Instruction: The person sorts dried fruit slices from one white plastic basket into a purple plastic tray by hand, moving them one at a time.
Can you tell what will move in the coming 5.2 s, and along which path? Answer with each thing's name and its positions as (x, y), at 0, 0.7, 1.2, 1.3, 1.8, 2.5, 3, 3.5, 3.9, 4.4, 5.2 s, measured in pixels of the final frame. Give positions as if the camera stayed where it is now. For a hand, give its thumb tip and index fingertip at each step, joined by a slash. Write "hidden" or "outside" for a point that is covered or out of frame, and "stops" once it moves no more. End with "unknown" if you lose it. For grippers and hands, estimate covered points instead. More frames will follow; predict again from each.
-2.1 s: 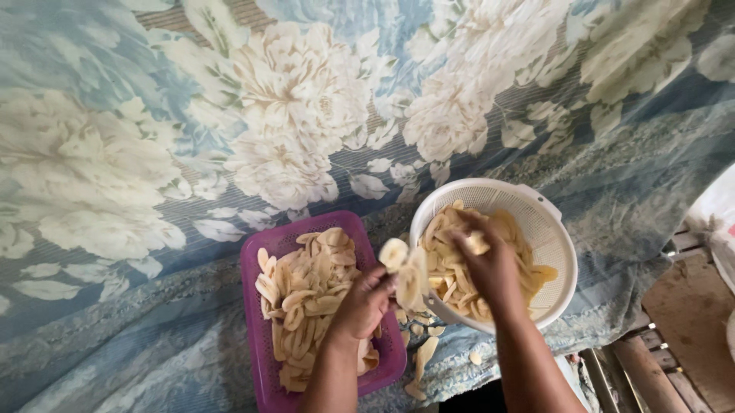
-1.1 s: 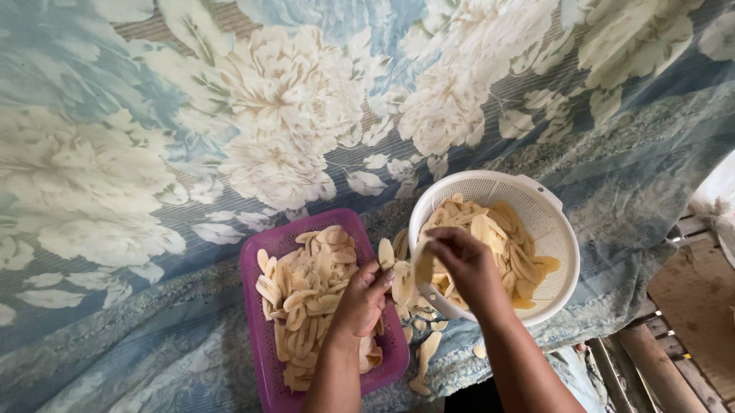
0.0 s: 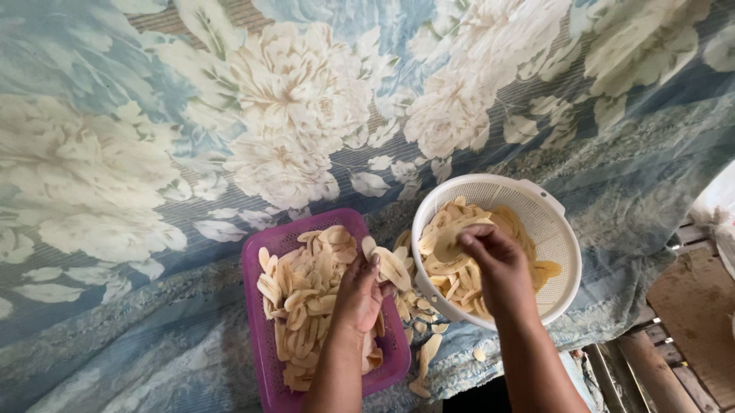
clump of pale banana slices: (388, 264) (401, 263) (417, 253) (416, 250) (409, 247) (430, 238) (439, 232) (439, 235) (446, 238) (439, 240) hidden
left hand: (376, 258)/(381, 247) (395, 272)/(400, 254) (418, 261)/(422, 253) (416, 257)/(421, 251) (423, 257)/(423, 252) (427, 250)/(431, 227) (439, 234)/(436, 220) (440, 238)/(435, 222) (445, 240)/(439, 226) (434, 239)/(433, 226) (304, 297)/(300, 287)
right hand: (467, 239)/(461, 238) (460, 239)/(464, 220) (461, 246)/(457, 236) (494, 233)/(496, 219) (464, 250)/(460, 237) (497, 217)/(498, 198) (455, 236)/(452, 221) (457, 246)/(454, 228) (466, 248)/(459, 229) (441, 250)/(439, 232) (439, 246)/(432, 240)

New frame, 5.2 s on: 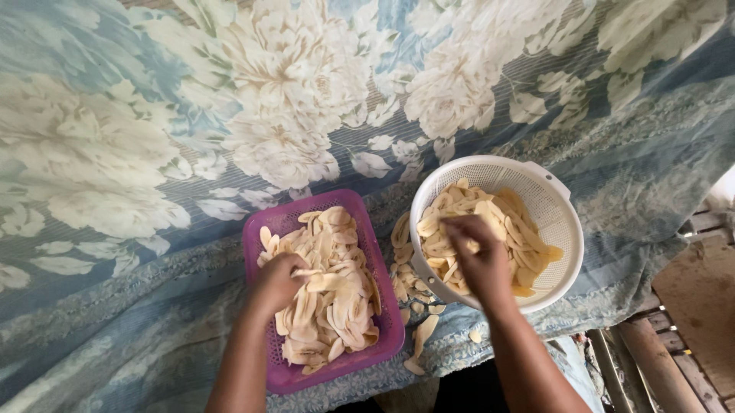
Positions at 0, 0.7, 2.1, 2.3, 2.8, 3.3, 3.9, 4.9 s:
clump of pale banana slices: (310, 275) (376, 246) (412, 252) (419, 258) (426, 256) hidden hidden hidden
clump of pale banana slices: hidden hidden hidden hidden hidden hidden (293, 259) (377, 251)
left hand: (309, 278)/(306, 268) (364, 240)/(367, 231) (414, 265)/(413, 240) (420, 272)/(418, 241) (427, 270)/(408, 221) (272, 249)/(260, 235) (279, 254)/(278, 250) (377, 247)/(381, 239)
right hand: (446, 233)/(440, 226) (396, 259)/(391, 239) (456, 235)/(454, 219) (438, 245)/(435, 231) (437, 253)/(437, 236) (502, 220)/(498, 214) (469, 233)/(463, 229) (399, 265)/(392, 240)

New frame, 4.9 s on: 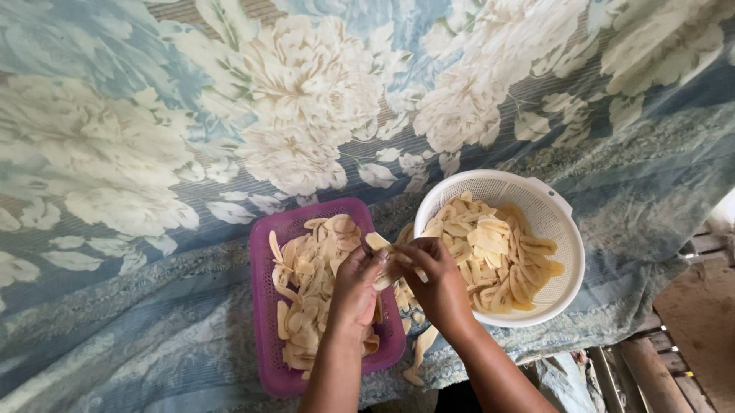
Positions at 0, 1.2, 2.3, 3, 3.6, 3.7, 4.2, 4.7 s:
clump of pale banana slices: (381, 256) (425, 237) (445, 223) (446, 226) (453, 221) (457, 219) (464, 226) hidden
left hand: (382, 252)/(386, 245) (418, 234)/(419, 228) (434, 220)/(439, 216) (438, 216)/(444, 210) (432, 214)/(438, 204) (430, 212)/(437, 203) (460, 221)/(466, 211) (291, 257)/(291, 250)
right hand: (403, 271)/(397, 245) (466, 243)/(462, 235) (510, 220)/(517, 200) (516, 203)/(518, 189) (477, 240)/(473, 224) (486, 238)/(482, 222) (479, 234)/(479, 217) (498, 227)/(492, 216)

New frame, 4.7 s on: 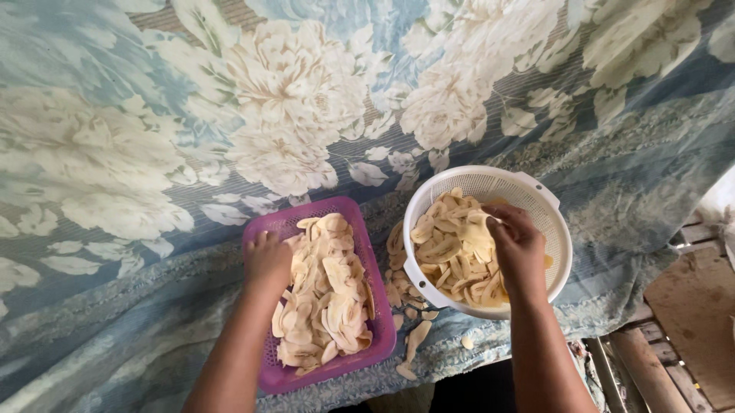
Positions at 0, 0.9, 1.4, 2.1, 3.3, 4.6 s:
clump of pale banana slices: hidden hidden (304, 237) (408, 216) (450, 220) (424, 232)
left hand: (285, 254)/(286, 248) (288, 252)/(285, 250) (297, 242)/(300, 221) (399, 215)/(399, 207) (434, 213)/(445, 209) (417, 210)/(422, 210)
right hand: (487, 220)/(482, 210) (471, 224)/(468, 213) (439, 233)/(434, 225) (436, 216)/(431, 212) (487, 222)/(493, 202) (481, 213)/(477, 204)

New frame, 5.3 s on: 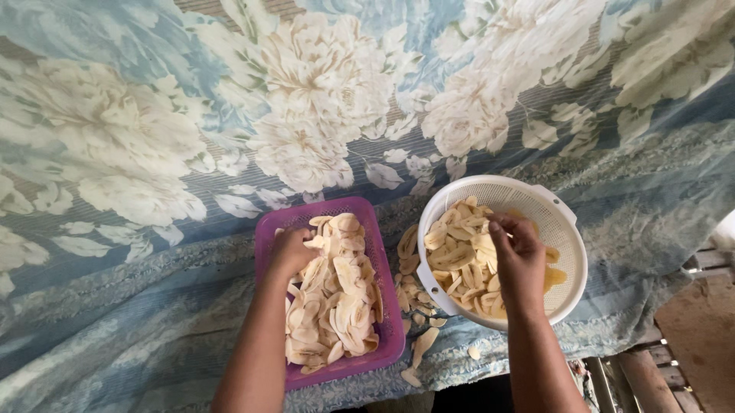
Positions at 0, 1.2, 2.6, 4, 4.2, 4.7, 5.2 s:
clump of pale banana slices: (315, 242) (362, 243) (371, 249) (388, 235) (398, 238) (390, 243) hidden
left hand: (323, 252)/(310, 236) (365, 255)/(354, 229) (364, 251)/(373, 227) (376, 246)/(385, 231) (384, 248)/(391, 235) (386, 246)/(383, 240) (299, 234)/(301, 228)
right hand: (491, 226)/(487, 221) (414, 246)/(411, 231) (406, 240)/(407, 225) (466, 228)/(465, 210) (429, 240)/(429, 223) (450, 240)/(446, 220) (475, 229)/(472, 213)

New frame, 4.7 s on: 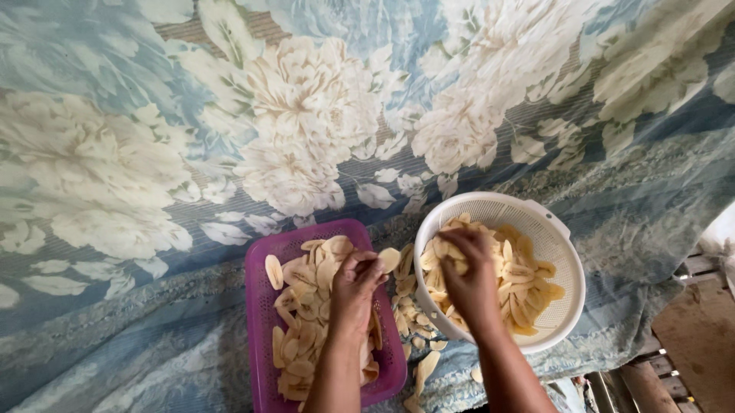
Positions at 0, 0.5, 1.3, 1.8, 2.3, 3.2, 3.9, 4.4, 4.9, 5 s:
large clump of pale banana slices: hidden hidden hidden hidden (305, 280) (328, 278) (348, 249) (364, 253) (373, 257) (372, 258)
thin banana slice: hidden hidden hidden hidden hidden hidden hidden hidden (449, 227) (473, 231)
left hand: (380, 265)/(376, 259) (291, 257)/(293, 250) (333, 268)/(332, 258) (317, 269)/(316, 253) (303, 289)/(301, 274) (310, 279)/(308, 269) (329, 252)/(339, 231) (345, 263)/(353, 236) (350, 262)/(365, 244) (351, 261)/(365, 246)
right hand: (443, 257)/(437, 237) (466, 244)/(462, 229) (401, 275)/(401, 256) (472, 241)/(467, 231) (466, 246)/(462, 238) (365, 270)/(361, 259) (482, 231)/(485, 208) (376, 277)/(368, 262) (470, 235)/(466, 222) (490, 231)/(491, 212)

